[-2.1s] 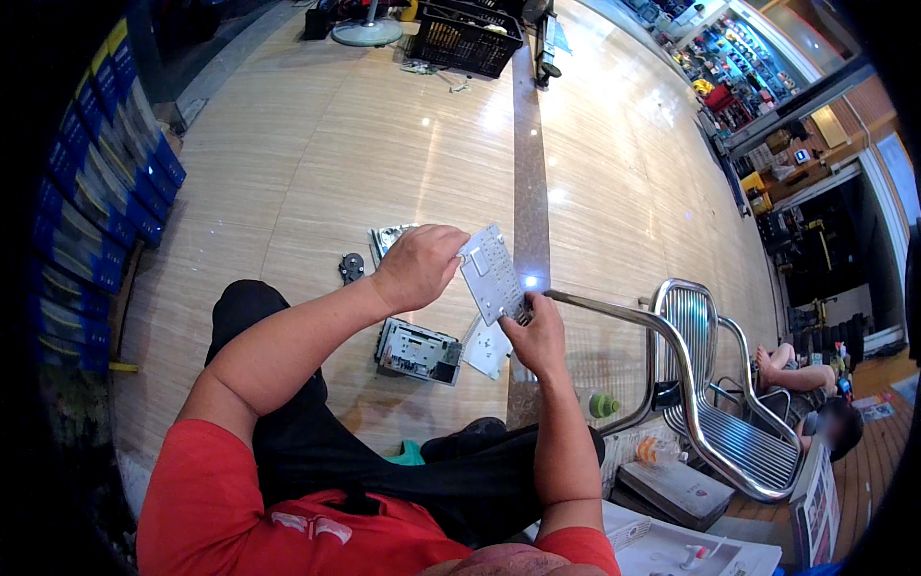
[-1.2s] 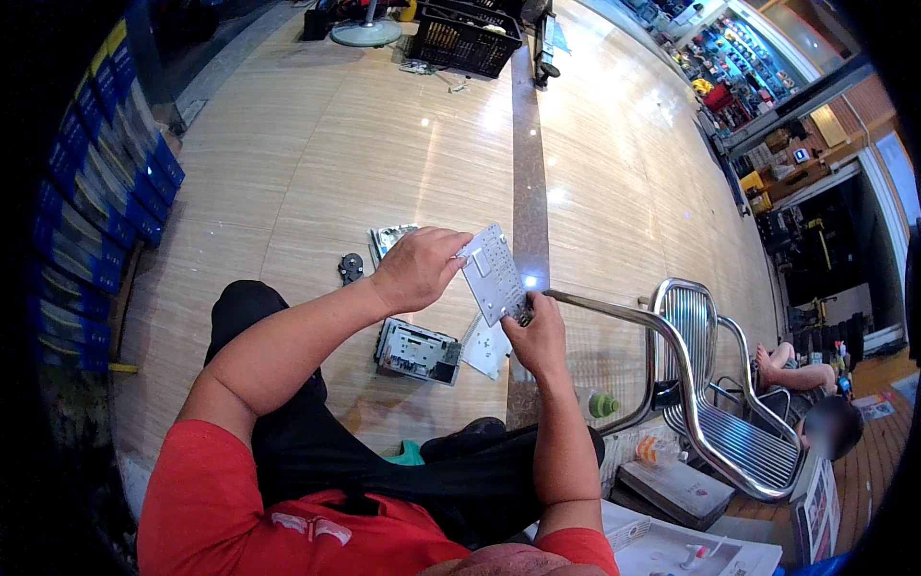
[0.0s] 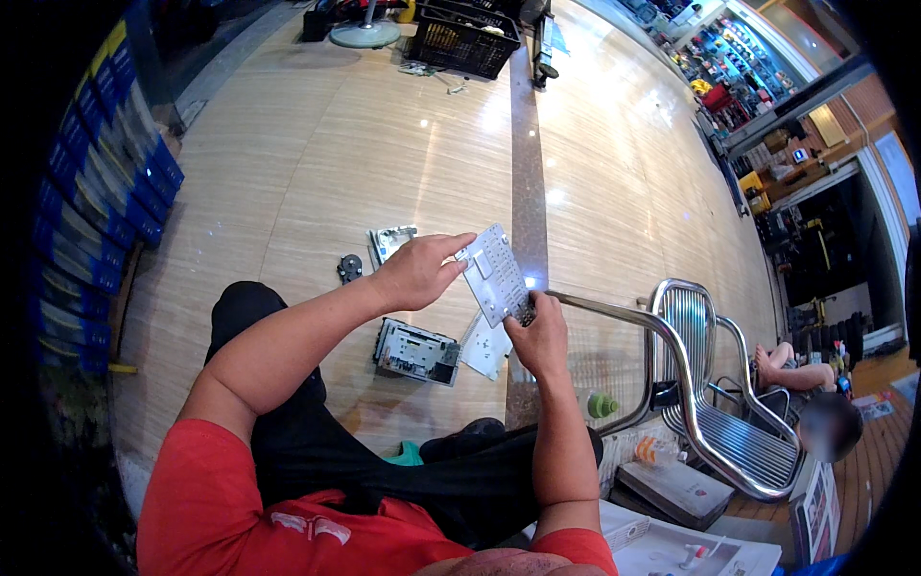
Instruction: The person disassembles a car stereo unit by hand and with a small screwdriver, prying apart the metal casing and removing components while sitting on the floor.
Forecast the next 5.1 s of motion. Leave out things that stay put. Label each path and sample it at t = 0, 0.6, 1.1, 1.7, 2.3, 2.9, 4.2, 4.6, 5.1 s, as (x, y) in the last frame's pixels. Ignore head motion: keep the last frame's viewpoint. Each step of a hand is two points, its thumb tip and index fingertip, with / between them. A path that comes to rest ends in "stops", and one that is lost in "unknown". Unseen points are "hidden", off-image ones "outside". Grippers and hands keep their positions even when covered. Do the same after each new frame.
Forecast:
right hand: (510, 317)/(530, 294) (514, 318)/(534, 294) (508, 318)/(527, 297) (497, 324)/(511, 306) (506, 319)/(530, 297) (498, 325)/(514, 304) stops

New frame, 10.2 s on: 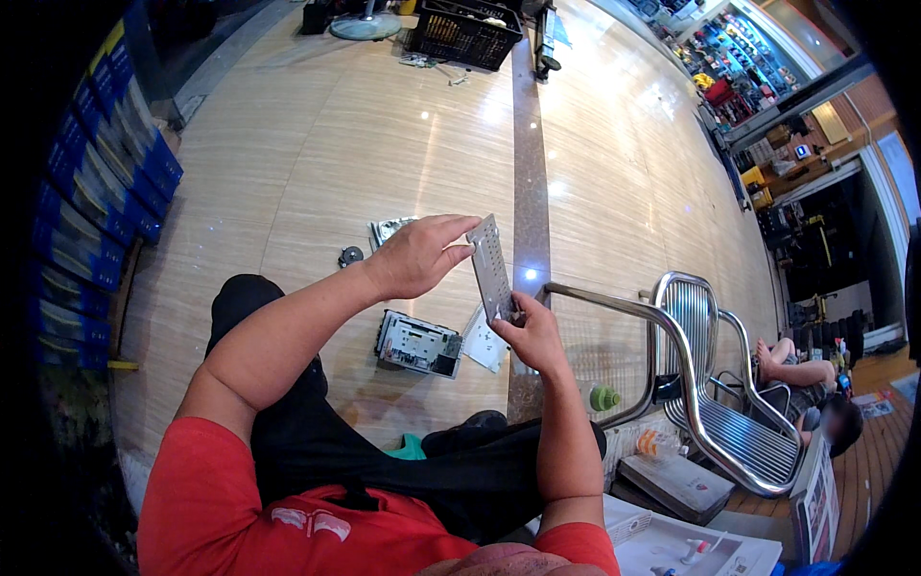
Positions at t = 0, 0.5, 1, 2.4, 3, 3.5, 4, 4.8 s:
left hand: (465, 250)/(477, 218) (466, 249)/(475, 222) (464, 248)/(472, 222) (456, 255)/(467, 226) (454, 280)/(462, 230) (466, 280)/(465, 235) (467, 251)/(470, 234) (461, 247)/(467, 229)

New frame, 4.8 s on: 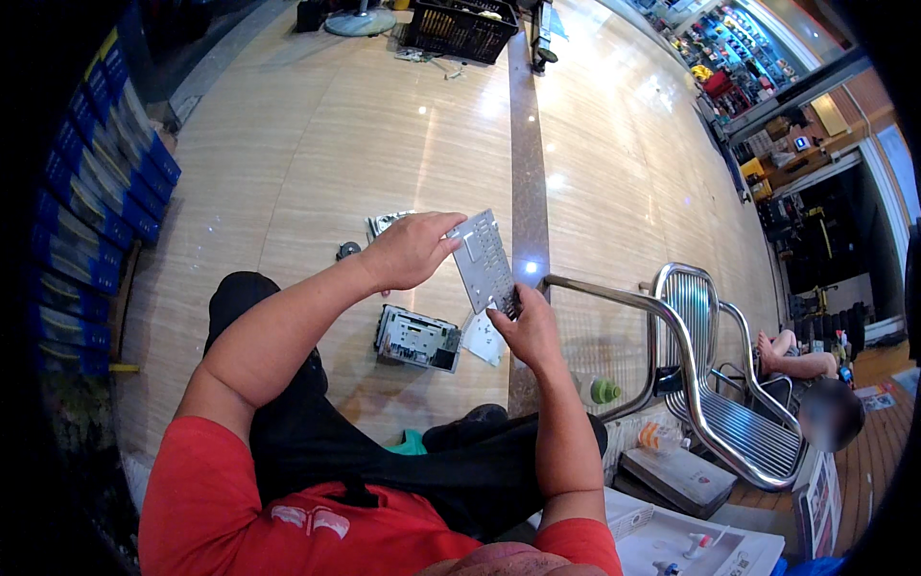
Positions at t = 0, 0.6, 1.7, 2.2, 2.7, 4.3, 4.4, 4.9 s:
left hand: (457, 240)/(463, 222) (448, 241)/(453, 229) (462, 239)/(464, 221) (460, 241)/(469, 216) (459, 245)/(470, 217) (466, 249)/(476, 208) stops
right hand: (490, 311)/(510, 296) (491, 312)/(512, 289) (484, 315)/(496, 300) (487, 312)/(503, 302) (495, 310)/(516, 293) (479, 323)/(490, 300) (478, 324)/(489, 300) (472, 330)/(478, 301)

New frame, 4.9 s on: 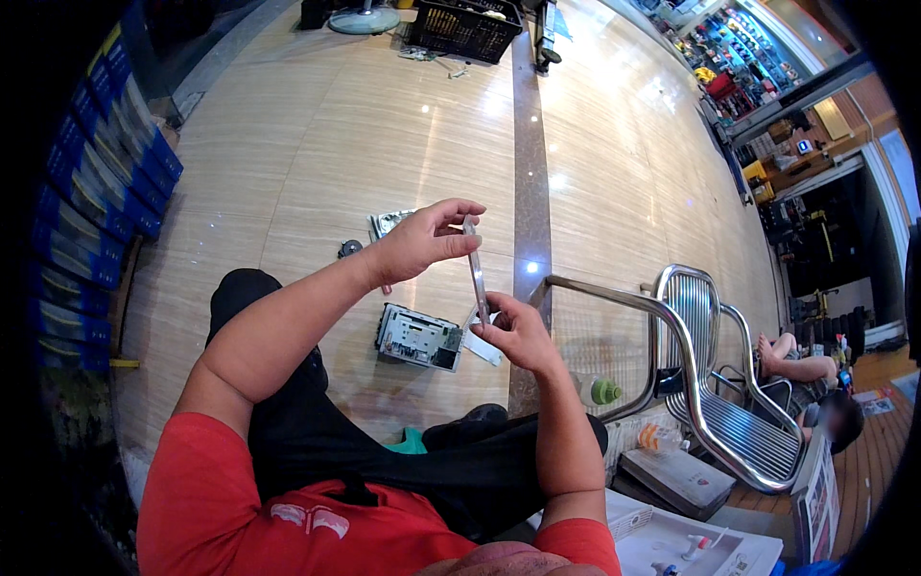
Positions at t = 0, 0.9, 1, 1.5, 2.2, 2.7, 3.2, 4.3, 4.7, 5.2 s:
perforated silver metal plate: (476, 269) (478, 262) (476, 264) (480, 264) (462, 286) (460, 288) (464, 281) (477, 267) (472, 276) (456, 295)
left hand: (478, 242)/(480, 208) (469, 220)/(473, 198) (470, 231)/(476, 201) (467, 254)/(480, 209) (449, 257)/(447, 238) (449, 243)/(442, 244) (444, 237)/(440, 234) (445, 247)/(442, 238) (452, 278)/(466, 227) (437, 326)/(477, 266)
right hand: (474, 329)/(480, 300) (486, 315)/(491, 289) (482, 318)/(488, 291) (486, 315)/(501, 291) (487, 318)/(506, 290) (487, 319)/(506, 288) (492, 315)/(511, 287) (502, 306)/(526, 280) (494, 309)/(518, 281) (481, 317)/(501, 290)

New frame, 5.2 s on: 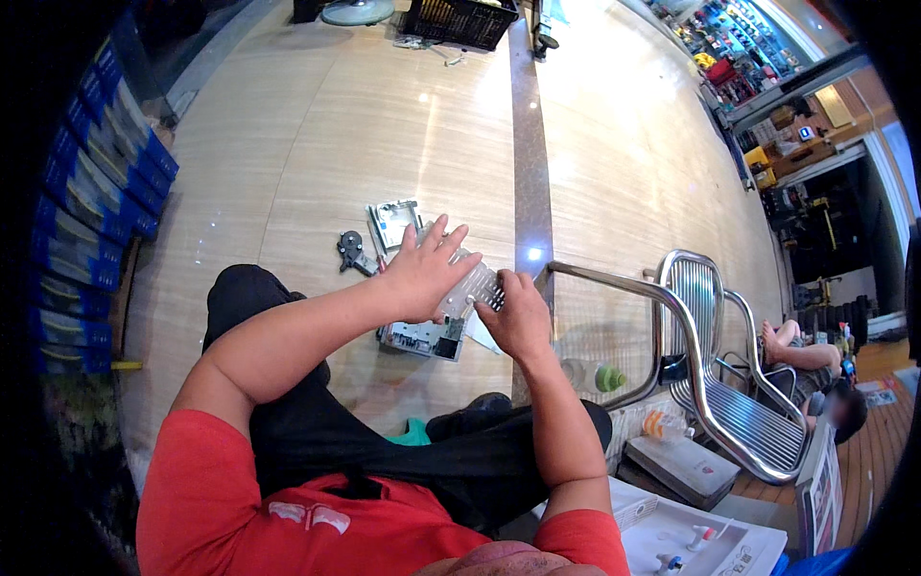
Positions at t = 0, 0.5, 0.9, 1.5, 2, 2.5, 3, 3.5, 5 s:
left hand: (436, 316)/(475, 253) (433, 313)/(467, 254) (436, 305)/(458, 248) (440, 312)/(467, 255) (438, 323)/(470, 261) (433, 330)/(477, 270) (431, 322)/(469, 262) (432, 322)/(466, 259) (430, 325)/(475, 276)
right hand: (481, 306)/(501, 277) (477, 304)/(500, 273) (488, 295)/(513, 265) (483, 306)/(510, 268) (481, 307)/(500, 280) (473, 309)/(492, 273) (481, 297)/(503, 266) (512, 286)/(519, 261) (473, 314)/(495, 277)

